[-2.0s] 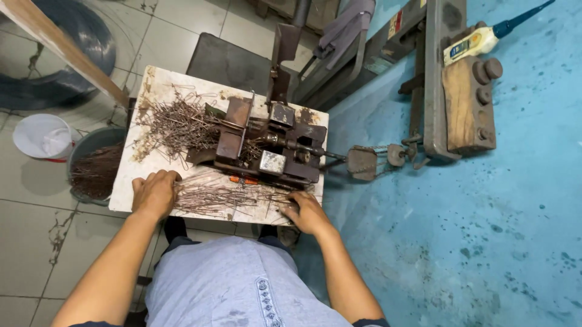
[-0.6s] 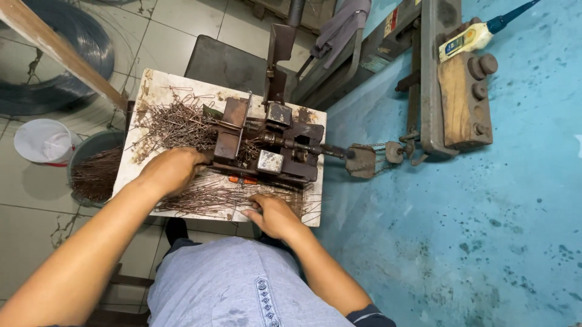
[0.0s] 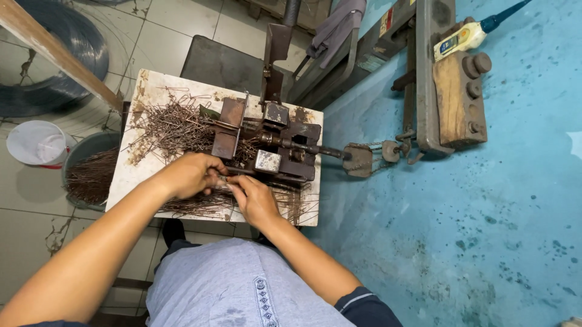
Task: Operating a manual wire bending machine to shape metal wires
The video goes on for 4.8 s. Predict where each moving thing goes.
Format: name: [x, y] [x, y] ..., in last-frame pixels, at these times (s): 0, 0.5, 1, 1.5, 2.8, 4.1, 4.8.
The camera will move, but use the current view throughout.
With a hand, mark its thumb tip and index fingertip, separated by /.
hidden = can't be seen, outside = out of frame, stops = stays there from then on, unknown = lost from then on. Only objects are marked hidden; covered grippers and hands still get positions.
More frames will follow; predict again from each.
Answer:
metal crank handle: [329, 152] [329, 152] [329, 152] [329, 152] [329, 152] [329, 152] [347, 115]
thin looped copper wire: [225, 179] [225, 188] [219, 184] [238, 179] [252, 131] [241, 129] [242, 128]
left hand: [219, 185]/[225, 180] [223, 186]/[224, 180] [199, 181]/[202, 183] [225, 182]/[227, 187] [225, 133]/[228, 121] [237, 144]/[240, 138] [236, 150]/[247, 121]
right hand: [230, 188]/[227, 181] [221, 201]/[220, 203] [235, 197]/[238, 195] [248, 198]/[247, 180] [285, 142]/[285, 138] [340, 171]/[347, 163] [322, 155]/[332, 118]

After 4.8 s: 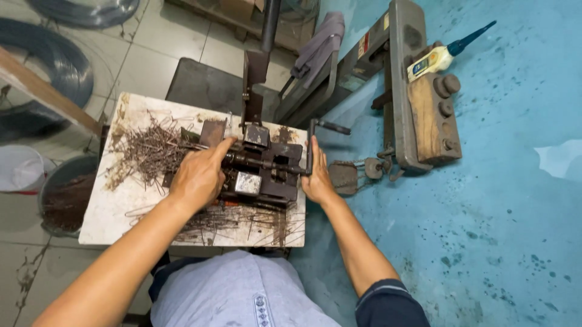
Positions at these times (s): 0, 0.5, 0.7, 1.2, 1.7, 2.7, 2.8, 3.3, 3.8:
metal crank handle: [311, 145] [304, 202] [312, 207] [329, 141] [308, 198] [326, 147] [319, 135] [323, 169] [301, 189]
hinged clamp lever with black handle: [259, 62] [259, 62] [259, 62] [273, 152] [260, 170] stops
thin looped copper wire: [223, 151] hidden hidden hidden [211, 146] stops
left hand: [217, 173]/[228, 144] [248, 117]/[235, 85] [279, 39]/[262, 4] [305, 150]/[284, 156] [278, 222]/[261, 226] [275, 215]/[258, 223] stops
right hand: [306, 175]/[313, 138] [301, 245]/[301, 230] [317, 248]/[320, 241] [341, 118]/[348, 110] [311, 240]/[307, 230] [362, 147]/[364, 141] [335, 118]/[343, 109] [356, 203]/[351, 197] [308, 238]/[309, 230]

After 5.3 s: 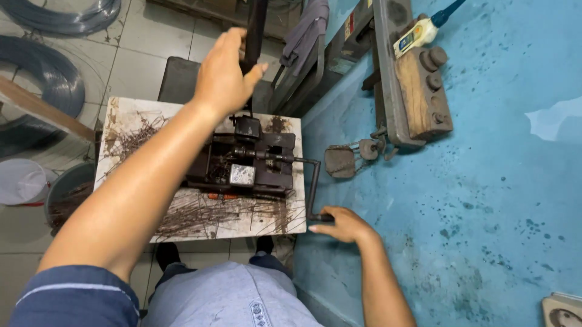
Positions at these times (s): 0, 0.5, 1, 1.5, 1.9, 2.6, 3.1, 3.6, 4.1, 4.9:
metal crank handle: [314, 189] [296, 176] [285, 177] [285, 177] [285, 177] [285, 177] [285, 177] [285, 177] [291, 168] [297, 190]
thin looped copper wire: hidden hidden hidden [202, 220] [212, 220] [224, 149] [213, 149] [214, 145] [212, 143] hidden
left hand: [265, 65]/[250, 40] [202, 136]/[193, 139] [195, 218]/[193, 214] [197, 207]/[195, 208] [195, 206]/[198, 206] [212, 171]/[208, 149] [220, 158]/[218, 149] [213, 170]/[213, 154] [210, 170]/[214, 151] [224, 102]/[213, 69]
right hand: [311, 229]/[319, 216] [294, 211]/[306, 189] [204, 256]/[214, 253] [207, 244]/[209, 244] [232, 239]/[230, 234] [245, 152]/[245, 150] [236, 165]/[238, 165] [311, 175]/[318, 166] [294, 175]/[293, 178] [294, 226]/[294, 203]

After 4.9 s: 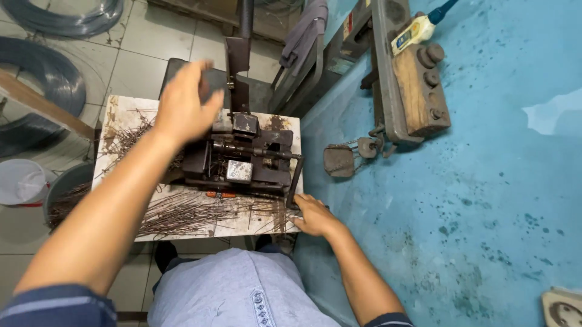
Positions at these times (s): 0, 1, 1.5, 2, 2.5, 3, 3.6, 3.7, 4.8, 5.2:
metal crank handle: [296, 182] [298, 145] [309, 122] [288, 168] [289, 145] [303, 113] [299, 145] [309, 122] [313, 177] [305, 173]
hinged clamp lever with black handle: [240, 51] [248, 155] [247, 156] [248, 157] [248, 154] [247, 154] [248, 157] [248, 155] [247, 55] [242, 48]
left hand: [222, 95]/[212, 62] [269, 207]/[258, 206] [266, 201]/[252, 208] [263, 200]/[248, 210] [263, 196]/[249, 206] [263, 197]/[249, 207] [264, 201]/[251, 208] [266, 202]/[254, 208] [249, 66]/[241, 38] [187, 142]/[180, 141]
right hand: [293, 222]/[293, 199] [295, 152]/[298, 152] [350, 142]/[349, 133] [307, 230]/[315, 221] [299, 164]/[299, 168] [327, 101]/[334, 90] [336, 184]/[335, 179] [344, 126]/[345, 118] [304, 211]/[312, 206] [299, 204]/[307, 194]

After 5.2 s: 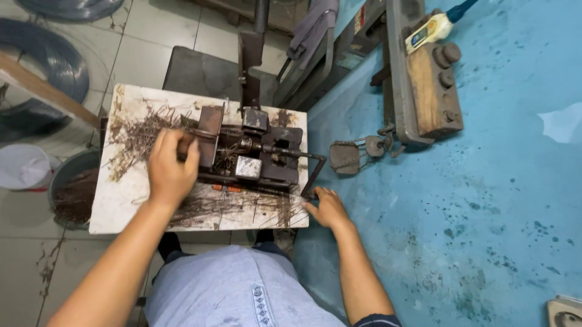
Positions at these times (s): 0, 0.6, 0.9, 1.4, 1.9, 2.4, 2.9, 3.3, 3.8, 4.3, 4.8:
metal crank handle: [314, 177] [310, 161] [310, 161] [310, 161] [310, 161] [310, 161] [310, 161] [310, 161] [307, 159] [307, 165] [310, 186]
thin looped copper wire: hidden hidden hidden [219, 196] [237, 171] [234, 141] [223, 141] [223, 136] [222, 135] [224, 136] [208, 135]
left hand: [196, 142]/[189, 141] [161, 204]/[158, 199] [157, 201]/[155, 201] [174, 192]/[178, 189] [214, 158]/[217, 154] [214, 154]/[215, 139] [226, 157]/[224, 147] [218, 154]/[223, 143] [219, 160]/[225, 133] [216, 159]/[227, 125] outside
right hand: [304, 204]/[312, 194] [252, 221]/[257, 208] [261, 221]/[264, 210] [261, 216]/[259, 204] [269, 175]/[268, 172] [257, 148]/[258, 148] [221, 186]/[220, 182] [323, 179]/[336, 164] [304, 167]/[305, 168] [305, 182]/[304, 176] [300, 216]/[304, 213]

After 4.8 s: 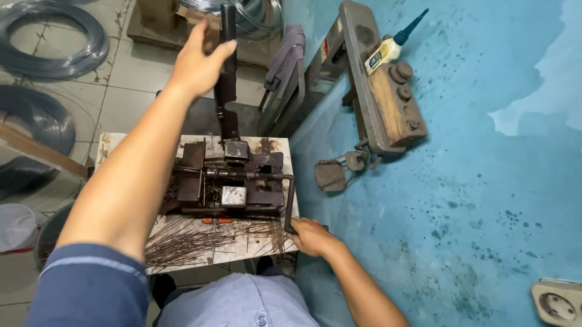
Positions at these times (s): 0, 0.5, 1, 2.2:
metal crank handle: [290, 203] [304, 145] [284, 195] [278, 192]
hinged clamp lever with black handle: [227, 80] [237, 165] [241, 184] [241, 182]
left hand: [233, 43]/[205, 19] [269, 198]/[252, 205] [262, 232]/[251, 234] [257, 223]/[242, 233]
right hand: [290, 236]/[294, 232] [327, 144]/[331, 137] [298, 230]/[293, 225] [301, 242]/[313, 237]

